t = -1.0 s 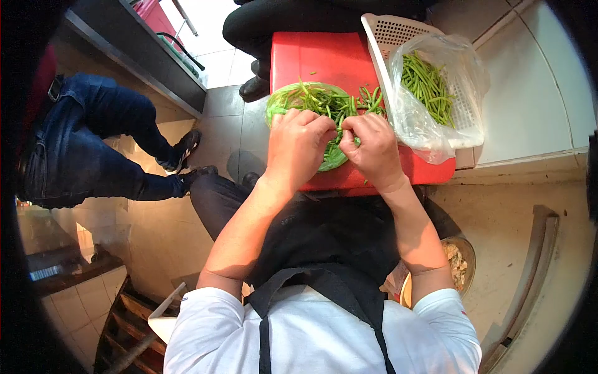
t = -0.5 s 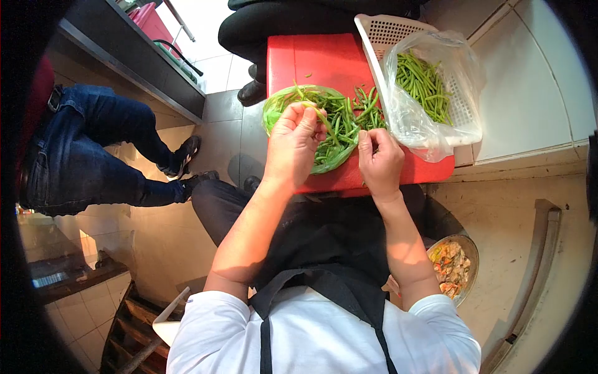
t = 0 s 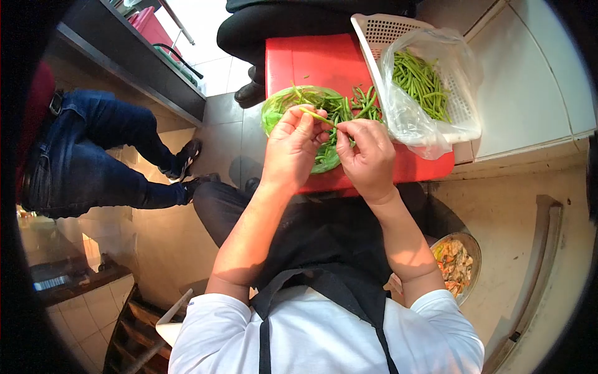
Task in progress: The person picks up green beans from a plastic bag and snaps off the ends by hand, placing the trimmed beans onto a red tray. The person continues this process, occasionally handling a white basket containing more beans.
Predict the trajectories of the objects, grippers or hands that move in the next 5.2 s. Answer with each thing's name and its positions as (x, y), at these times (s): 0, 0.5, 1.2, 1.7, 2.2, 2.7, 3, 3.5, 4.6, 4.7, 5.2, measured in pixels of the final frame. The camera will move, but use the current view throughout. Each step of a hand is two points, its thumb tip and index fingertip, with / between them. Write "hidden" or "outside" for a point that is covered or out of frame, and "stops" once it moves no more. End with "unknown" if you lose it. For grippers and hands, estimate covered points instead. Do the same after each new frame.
dark green bean: hidden hidden hidden (313, 142) (315, 136) (327, 142) (326, 136) (310, 123) (334, 90) (378, 68) hidden
left hand: (305, 112)/(310, 109) (279, 109)/(283, 101) (285, 139)/(263, 121) (303, 144)/(289, 121) (304, 138)/(299, 130) (320, 144)/(322, 138) (322, 131)/(319, 129) (293, 114)/(295, 111) (318, 90)/(319, 85) (367, 62)/(367, 64) (331, 66)/(311, 54)
right hand: (341, 133)/(343, 126) (366, 135)/(365, 120) (332, 145)/(330, 134) (326, 145)/(329, 139) (334, 142)/(335, 136) (336, 145)/(337, 140) (331, 145)/(332, 141) (355, 143)/(360, 128) (361, 147)/(364, 135) (353, 148)/(357, 138) (352, 142)/(354, 133)

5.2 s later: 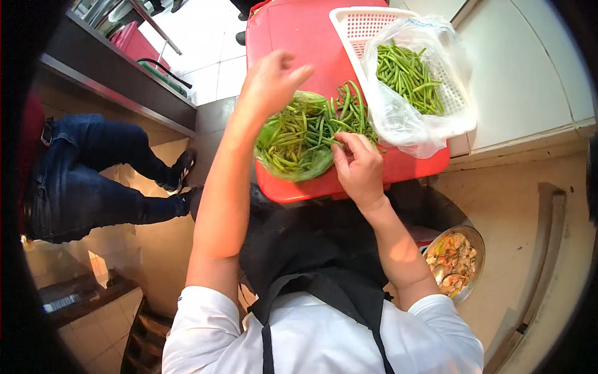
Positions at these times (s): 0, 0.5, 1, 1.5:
green plastic bag of beans: (296, 137) (294, 137) (286, 125) (284, 132)
left hand: (308, 69)/(288, 58) (281, 121)/(279, 106) (277, 121)/(281, 88) (278, 113)/(283, 86)
right hand: (337, 147)/(339, 137) (320, 111)/(316, 89) (321, 106)/(308, 86) (317, 104)/(310, 86)

